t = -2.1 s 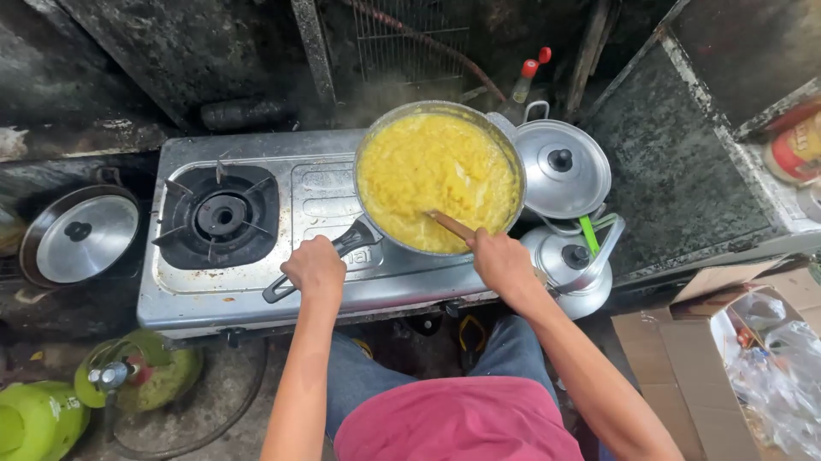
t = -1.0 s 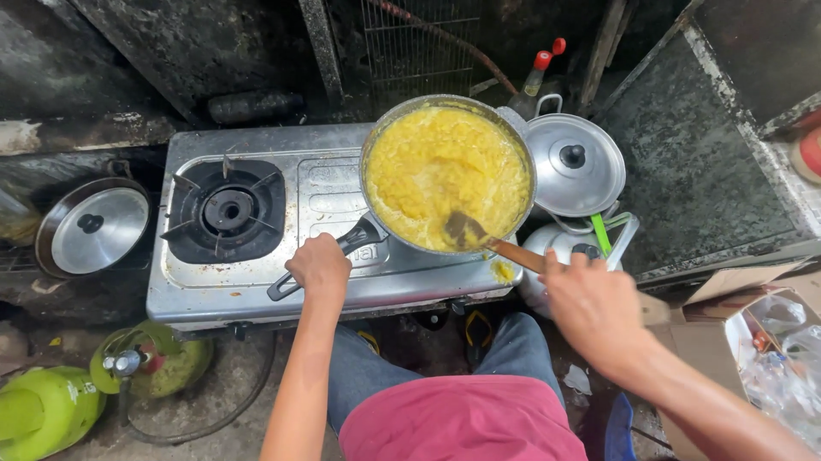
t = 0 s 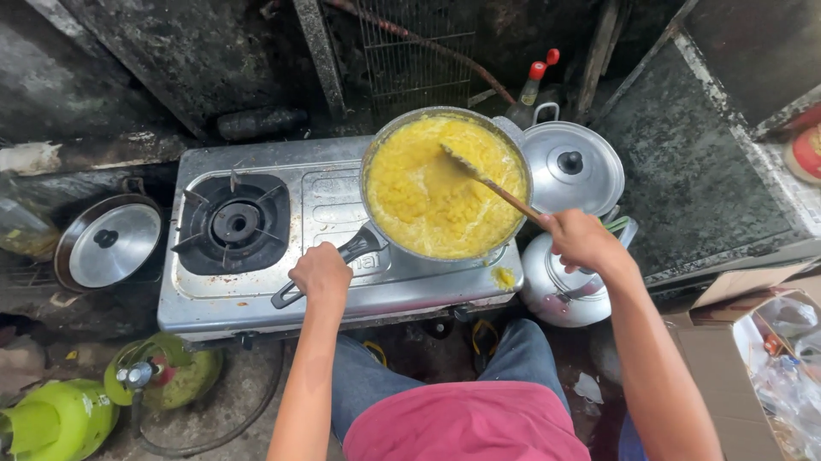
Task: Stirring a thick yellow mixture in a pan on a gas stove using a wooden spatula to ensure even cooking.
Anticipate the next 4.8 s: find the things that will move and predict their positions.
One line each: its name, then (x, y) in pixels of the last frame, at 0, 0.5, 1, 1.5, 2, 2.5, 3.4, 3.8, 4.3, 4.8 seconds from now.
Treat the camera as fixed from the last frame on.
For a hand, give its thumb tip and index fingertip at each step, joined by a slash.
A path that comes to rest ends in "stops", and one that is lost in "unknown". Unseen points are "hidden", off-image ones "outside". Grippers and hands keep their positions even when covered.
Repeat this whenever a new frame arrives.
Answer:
wooden spatula: (508, 197) (562, 254) (480, 209) (505, 197) (555, 187) (575, 176) (546, 180) (573, 165) (532, 227) (494, 228)
right hand: (544, 219)/(543, 241) (606, 278)/(600, 268) (501, 228)/(505, 221) (533, 208)/(533, 203) (596, 204)/(590, 227) (595, 183)/(597, 175) (595, 170)/(567, 152) (595, 155)/(604, 156) (549, 239)/(555, 229) (527, 240)/(521, 238)

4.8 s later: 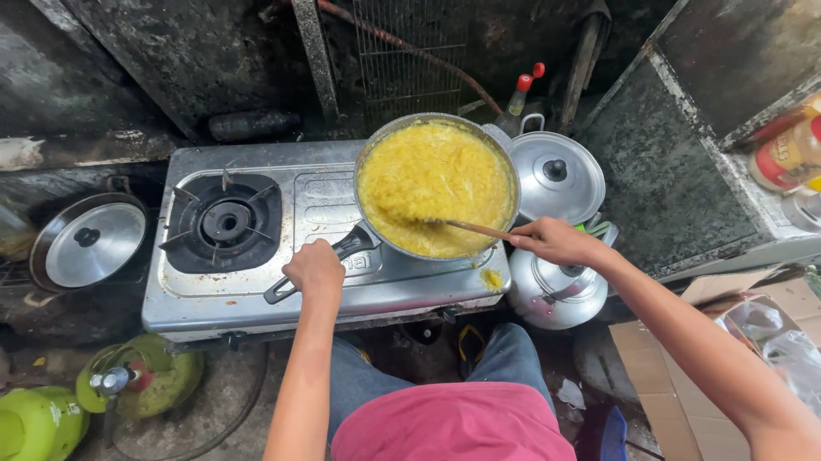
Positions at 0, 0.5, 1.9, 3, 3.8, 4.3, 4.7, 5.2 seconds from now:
wooden spatula: (481, 229) (516, 210) (494, 202) (447, 216) (544, 240) (456, 229) (454, 206) (552, 205)
right hand: (513, 241)/(507, 240) (549, 217)/(554, 241) (518, 206)/(518, 233) (465, 226)/(471, 234) (564, 256)/(576, 237) (481, 246)/(478, 238) (479, 226)/(481, 230) (584, 229)/(604, 245)

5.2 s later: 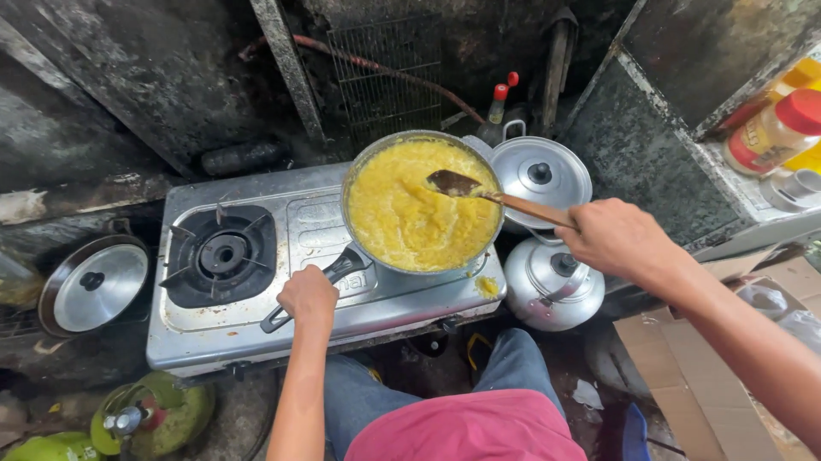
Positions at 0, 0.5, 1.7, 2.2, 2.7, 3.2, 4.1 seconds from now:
wooden spatula: (529, 207) (561, 196) (538, 173) (472, 210) (520, 207) (542, 197) (502, 210)
right hand: (561, 228)/(583, 242) (570, 203)/(614, 214) (552, 181)/(595, 191) (476, 220)/(505, 215) (538, 223)/(569, 217) (540, 206)/(576, 191) (515, 220)/(544, 217)

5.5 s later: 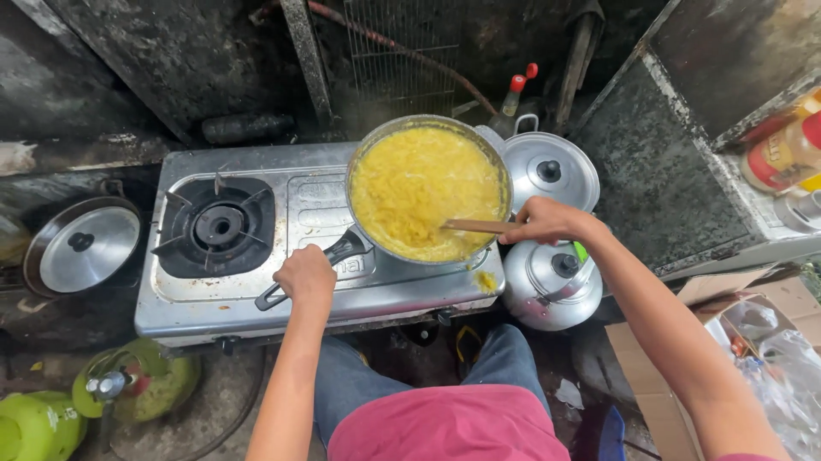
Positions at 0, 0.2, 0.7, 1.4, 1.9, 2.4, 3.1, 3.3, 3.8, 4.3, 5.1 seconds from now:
wooden spatula: (488, 227) (489, 227) (489, 221) (523, 211) (557, 212) (532, 165) (495, 185) (523, 179) (540, 163) (487, 189) (551, 155)
right hand: (506, 241)/(526, 243) (514, 241)/(529, 246) (522, 232)/(535, 241) (549, 214)/(554, 245) (579, 230)/(612, 235) (531, 177)/(550, 164) (519, 190)/(534, 181) (551, 178)/(581, 173) (544, 169)/(561, 164) (492, 194)/(506, 182) (568, 162)/(595, 156)

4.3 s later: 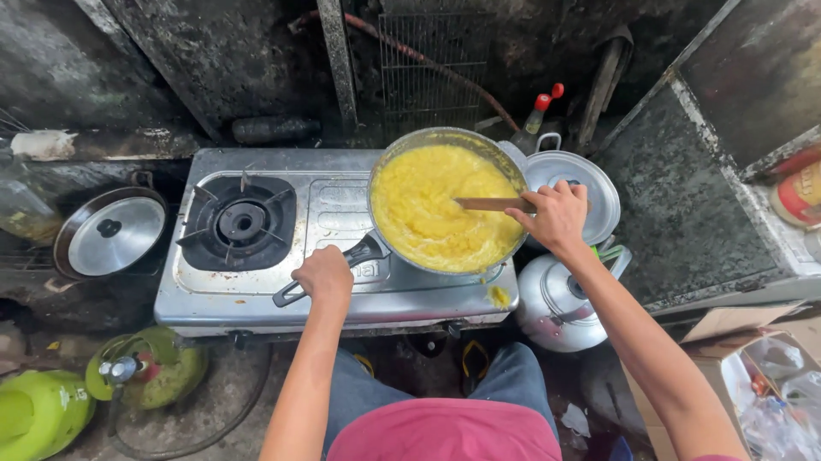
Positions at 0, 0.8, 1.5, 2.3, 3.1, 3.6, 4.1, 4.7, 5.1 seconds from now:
wooden spatula: (507, 204) (574, 174) (542, 223) (568, 184) (516, 197) (576, 209) (490, 237) (503, 226) (543, 247)
right hand: (511, 209)/(526, 199) (591, 182)/(619, 178) (550, 232)/(568, 220) (572, 191)/(598, 187) (536, 199)/(545, 189) (582, 216)/(629, 216) (497, 248)/(515, 257) (534, 240)/(538, 261) (566, 259)/(563, 287)

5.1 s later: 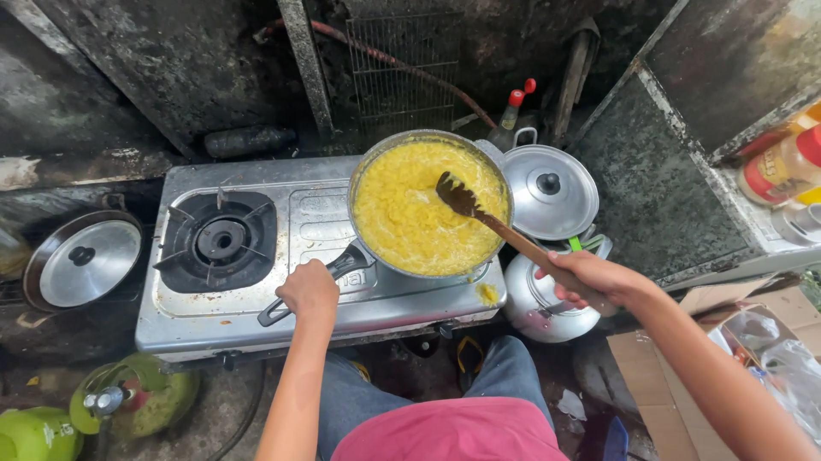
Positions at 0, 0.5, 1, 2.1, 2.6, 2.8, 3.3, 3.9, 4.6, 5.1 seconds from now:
wooden spatula: (523, 245) (559, 226) (483, 187) (534, 176) (498, 186) (520, 187) (539, 206) (493, 230) (493, 259) (456, 246)
right hand: (546, 255)/(546, 282) (573, 242)/(593, 236) (495, 192)/(501, 185) (551, 184)/(555, 174) (518, 191)/(521, 180) (557, 193)/(558, 180) (548, 215)/(554, 219) (524, 252)/(529, 240) (514, 265)/(524, 265) (475, 257)/(482, 249)

